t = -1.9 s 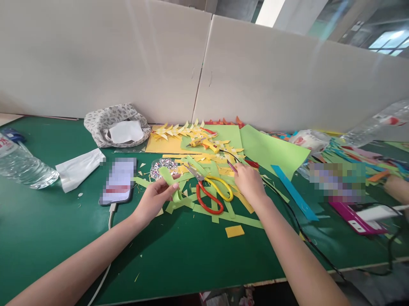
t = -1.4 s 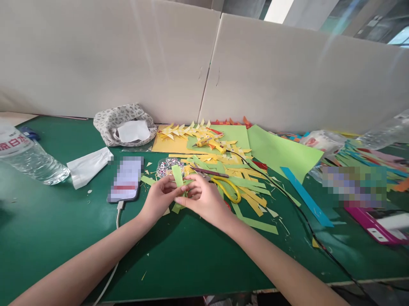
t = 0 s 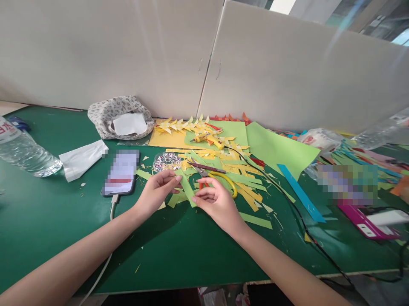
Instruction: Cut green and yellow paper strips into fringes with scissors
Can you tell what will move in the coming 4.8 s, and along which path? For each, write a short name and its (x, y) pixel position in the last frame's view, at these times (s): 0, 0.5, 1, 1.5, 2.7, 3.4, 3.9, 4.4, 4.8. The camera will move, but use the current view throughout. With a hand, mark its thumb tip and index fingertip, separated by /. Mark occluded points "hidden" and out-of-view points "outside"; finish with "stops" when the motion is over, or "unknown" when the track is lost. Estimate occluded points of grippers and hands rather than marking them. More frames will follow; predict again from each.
red and yellow handled scissors: (213, 178) (213, 178) (213, 178) (213, 178) (213, 178) (213, 178) (210, 180) (227, 179) (232, 177)
light green paper strip: (187, 188) (187, 188) (186, 185) (190, 179) (200, 185) (185, 163) (174, 154) (200, 177) (202, 188)
left hand: (182, 176)/(181, 179) (183, 176)/(180, 179) (180, 174)/(178, 177) (180, 174)/(177, 177) (191, 197)/(189, 190) (181, 179)/(180, 179) (176, 172)/(173, 172) (193, 194)/(190, 195) (197, 204)/(193, 202)
right hand: (194, 196)/(198, 183) (193, 197)/(198, 183) (194, 197)/(199, 183) (209, 181)/(213, 172) (215, 175)/(224, 163) (215, 184)/(220, 177) (222, 192)/(220, 185) (203, 187)/(215, 186) (199, 190)/(217, 184)

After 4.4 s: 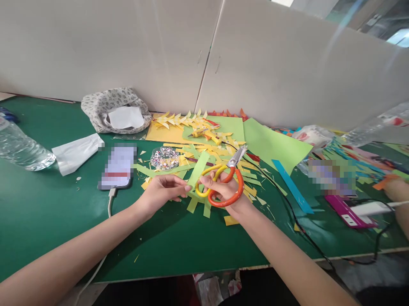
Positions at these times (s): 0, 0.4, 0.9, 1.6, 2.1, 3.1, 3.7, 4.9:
red and yellow handled scissors: (226, 172) (231, 169) (234, 168) (231, 170) (231, 170) (228, 172) (222, 174) (221, 167)
light green paper strip: (198, 171) (200, 182) (202, 181) (201, 183) (200, 183) (195, 178) (182, 166) (156, 152)
left hand: (191, 188)/(188, 188) (195, 197)/(191, 195) (195, 205)/(192, 195) (194, 200)/(191, 196) (195, 201)/(191, 196) (194, 196)/(190, 195) (188, 182)/(185, 183) (173, 166)/(170, 169)
right hand: (201, 180)/(213, 180) (198, 183)/(215, 178) (200, 182)/(217, 177) (198, 184)/(215, 179) (198, 184)/(215, 179) (196, 185)/(209, 182) (197, 188)/(206, 177) (217, 177)/(229, 162)

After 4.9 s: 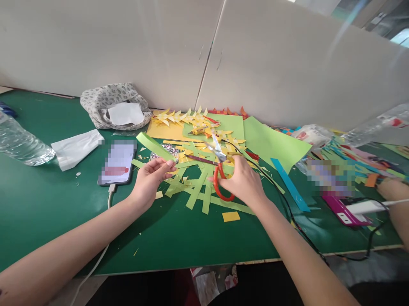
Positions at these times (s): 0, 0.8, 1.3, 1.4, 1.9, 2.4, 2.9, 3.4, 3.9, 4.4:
red and yellow handled scissors: (220, 164) (201, 178) (196, 181) (196, 181) (197, 181) (197, 182) (198, 182) (198, 180) (214, 170) (214, 171)
light green paper strip: (155, 148) (163, 150) (165, 151) (165, 152) (164, 151) (166, 152) (164, 151) (166, 151) (186, 168) (187, 171)
left hand: (173, 162)/(170, 165) (177, 167)/(173, 169) (178, 168)/(178, 169) (178, 168)/(178, 168) (179, 168)/(176, 170) (178, 169)/(176, 170) (180, 169)/(175, 171) (179, 169)/(176, 170) (191, 188)/(187, 186) (188, 179)/(187, 181)
right hand: (216, 174)/(228, 159) (193, 190)/(207, 169) (189, 194)/(202, 173) (189, 194)/(202, 173) (190, 194)/(202, 179) (190, 195)/(201, 182) (191, 193)/(204, 185) (190, 192)/(203, 186) (192, 186)/(204, 180) (192, 187)/(204, 180)

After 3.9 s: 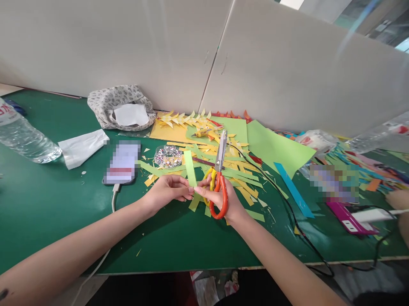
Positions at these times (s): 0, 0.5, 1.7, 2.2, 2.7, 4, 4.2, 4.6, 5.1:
red and yellow handled scissors: (218, 173) (218, 174) (206, 181) (202, 185) stops
light green paper strip: (190, 170) (191, 173) (176, 158) (174, 156) (174, 157) (175, 160) (177, 160) stops
left hand: (195, 190)/(191, 189) (192, 181)/(191, 183) (183, 169)/(180, 171) (181, 169)/(179, 170) (183, 169)/(181, 171) (184, 171)/(182, 173) (185, 172)/(182, 174) stops
right hand: (196, 188)/(208, 182) (196, 189)/(208, 183) (195, 192)/(205, 179) (188, 198)/(204, 183) (191, 195)/(205, 186) (193, 192)/(207, 187) stops

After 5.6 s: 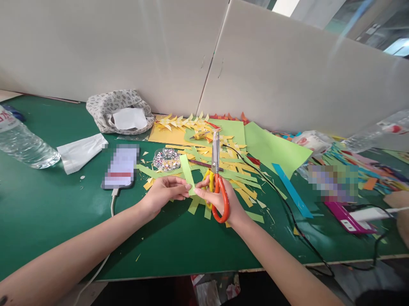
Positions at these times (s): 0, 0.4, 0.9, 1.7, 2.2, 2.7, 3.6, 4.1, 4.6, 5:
red and yellow handled scissors: (216, 176) (211, 178) (206, 183) (200, 189) (200, 189) (212, 178) (219, 173) (213, 177) (209, 180) (208, 181)
light green paper strip: (187, 174) (189, 177) (181, 170) (180, 170) (180, 171) (184, 175) (191, 188) stops
left hand: (192, 186)/(188, 186) (188, 182)/(187, 180) (182, 173)/(181, 174) (181, 172)/(180, 174) (181, 172)/(180, 174) (185, 177)/(184, 178) (192, 188)/(189, 188) stops
right hand: (195, 188)/(205, 185) (195, 192)/(204, 186) (195, 191)/(208, 181) (189, 198)/(205, 187) (190, 197)/(207, 191) (198, 188)/(208, 187) (202, 183)/(212, 182) (198, 191)/(206, 187) (196, 194)/(203, 188) (195, 196)/(203, 190)

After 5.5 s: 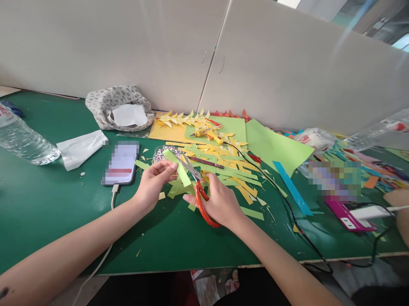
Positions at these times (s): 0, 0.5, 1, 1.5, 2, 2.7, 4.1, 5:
red and yellow handled scissors: (199, 184) (198, 187) (199, 185) (200, 185) (207, 177) (210, 177) (211, 155) (204, 144)
light green paper strip: (178, 168) (180, 170) (180, 169) (181, 172) (190, 185) (180, 182) hidden hidden
left hand: (177, 165)/(175, 166) (179, 167)/(176, 168) (179, 167)/(178, 170) (180, 168)/(178, 170) (192, 183)/(188, 183) (180, 167)/(177, 158) (182, 176)/(188, 169) (184, 180)/(192, 177)
right hand: (191, 195)/(202, 181) (188, 197)/(201, 184) (188, 197)/(203, 189) (191, 194)/(208, 191) (193, 191)/(202, 186) (205, 184)/(216, 171) (214, 161)/(214, 152) (202, 152)/(206, 144)

